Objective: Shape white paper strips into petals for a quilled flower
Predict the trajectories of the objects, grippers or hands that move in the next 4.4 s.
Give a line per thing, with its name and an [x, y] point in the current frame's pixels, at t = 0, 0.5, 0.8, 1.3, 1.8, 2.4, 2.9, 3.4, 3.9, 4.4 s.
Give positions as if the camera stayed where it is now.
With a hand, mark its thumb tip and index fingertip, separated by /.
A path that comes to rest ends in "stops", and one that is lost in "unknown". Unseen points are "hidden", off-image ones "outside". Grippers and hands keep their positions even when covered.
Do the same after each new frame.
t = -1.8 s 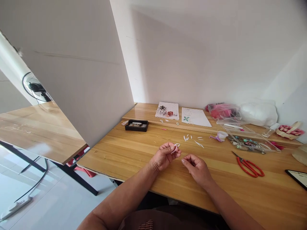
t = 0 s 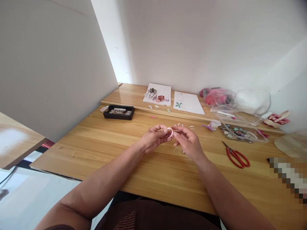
curved pink-and-white paper strip: [171, 132] [154, 119] [162, 126] [172, 140] [171, 139] [173, 137] [170, 128] [172, 138] [176, 137] [174, 133]
left hand: [169, 130]/[166, 131] [156, 118]/[153, 120] [162, 124]/[158, 125] [171, 136]/[169, 137] [170, 136]/[168, 135] [171, 133]/[168, 136] [165, 125]/[163, 128] [167, 134]/[167, 136] [172, 133]/[169, 134] [169, 129]/[167, 130]
right hand: [173, 133]/[172, 129] [179, 129]/[178, 133] [187, 128]/[189, 119] [173, 136]/[172, 137] [174, 136]/[171, 137] [171, 136]/[174, 139] [166, 139]/[169, 143] [177, 135]/[176, 137] [171, 133]/[174, 137] [170, 135]/[173, 139]

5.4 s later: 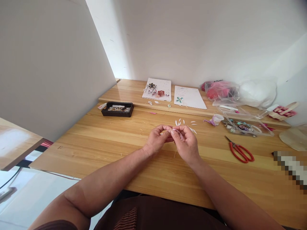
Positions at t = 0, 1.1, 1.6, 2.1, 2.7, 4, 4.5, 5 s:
curved pink-and-white paper strip: [177, 132] [181, 131] [181, 131] [179, 132] [178, 130] [177, 140] [176, 127] [170, 127]
left hand: [175, 130]/[171, 132] [173, 131]/[173, 131] [174, 131]/[172, 132] [173, 131]/[171, 134] [172, 129]/[170, 131] [173, 136]/[170, 137] [170, 126]/[166, 128] [166, 126]/[164, 128]
right hand: [172, 131]/[174, 130] [175, 128]/[177, 132] [174, 128]/[177, 132] [173, 129]/[175, 132] [173, 129]/[174, 132] [180, 129]/[179, 130] [169, 135]/[173, 138] [173, 134]/[174, 138]

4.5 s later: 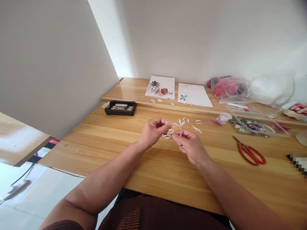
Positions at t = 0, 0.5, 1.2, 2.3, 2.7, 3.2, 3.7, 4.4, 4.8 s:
curved pink-and-white paper strip: [179, 127] [173, 126] [181, 130] [184, 139] [174, 122] [179, 138] [181, 130] [181, 140] [182, 133]
left hand: [173, 125]/[169, 127] [168, 125]/[167, 127] [175, 128]/[171, 129] [178, 136]/[175, 136] [169, 122]/[166, 124] [174, 134]/[172, 135] [176, 128]/[171, 129] [177, 136]/[174, 137] [177, 130]/[172, 131]
right hand: [172, 134]/[176, 138] [176, 134]/[178, 137] [174, 133]/[177, 137] [177, 130]/[179, 133] [172, 135]/[173, 138] [182, 130]/[181, 132] [175, 132]/[178, 136] [183, 130]/[181, 132] [176, 130]/[178, 134]

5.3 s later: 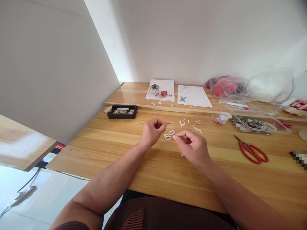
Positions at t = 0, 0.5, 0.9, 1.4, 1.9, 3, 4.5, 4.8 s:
curved pink-and-white paper strip: [173, 125] [185, 142] [175, 124] [173, 126] [185, 141] [186, 143] [186, 140] [181, 131]
left hand: [169, 124]/[166, 126] [180, 139]/[175, 139] [170, 124]/[166, 126] [171, 125]/[167, 127] [180, 138]/[176, 138] [180, 139]/[177, 140] [180, 138]/[176, 138] [175, 129]/[171, 130]
right hand: [175, 136]/[176, 140] [181, 129]/[182, 130] [175, 132]/[177, 137] [178, 134]/[179, 137] [180, 129]/[181, 131] [182, 128]/[184, 133] [179, 129]/[182, 134] [175, 132]/[178, 135]

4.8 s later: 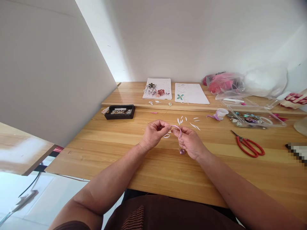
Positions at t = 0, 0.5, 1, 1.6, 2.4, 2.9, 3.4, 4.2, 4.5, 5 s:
curved pink-and-white paper strip: [178, 128] [168, 124] [182, 140] [176, 124] [178, 129] [181, 129] stops
left hand: [172, 126]/[168, 128] [162, 124]/[163, 126] [175, 136]/[173, 138] [170, 124]/[165, 126] [174, 128]/[171, 131] [175, 129]/[173, 131] [173, 127]/[173, 128] [168, 121]/[168, 129] [169, 122]/[169, 127] [173, 128]/[172, 129]
right hand: [172, 130]/[175, 133] [167, 135]/[170, 140] [177, 128]/[179, 132] [171, 132]/[175, 137] [172, 131]/[173, 127] [176, 128]/[177, 131] [175, 127]/[177, 132] [176, 127]/[180, 130] [176, 127]/[180, 131] [175, 128]/[177, 132]

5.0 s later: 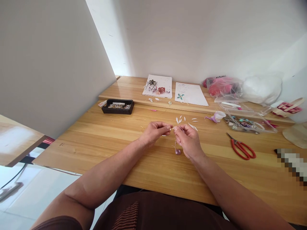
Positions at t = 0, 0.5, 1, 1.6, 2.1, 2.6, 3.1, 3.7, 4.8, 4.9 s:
curved pink-and-white paper strip: [180, 129] [180, 129] [180, 129] [180, 129] [179, 129] [179, 128] [179, 129] [178, 128] [172, 118] [172, 119]
left hand: [173, 127]/[171, 128] [174, 129]/[172, 130] [173, 127]/[172, 129] [174, 131]/[172, 129] [175, 129]/[172, 129] [170, 122]/[169, 129] [174, 130]/[172, 129] [174, 127]/[170, 129] [169, 117]/[165, 121] [170, 118]/[166, 121]
right hand: [175, 127]/[177, 131] [174, 127]/[176, 131] [174, 127]/[176, 131] [174, 127]/[176, 130] [174, 127]/[176, 131] [174, 127]/[176, 131] [173, 127]/[175, 131] [173, 126]/[175, 130] [171, 136]/[173, 139] [174, 137]/[175, 139]

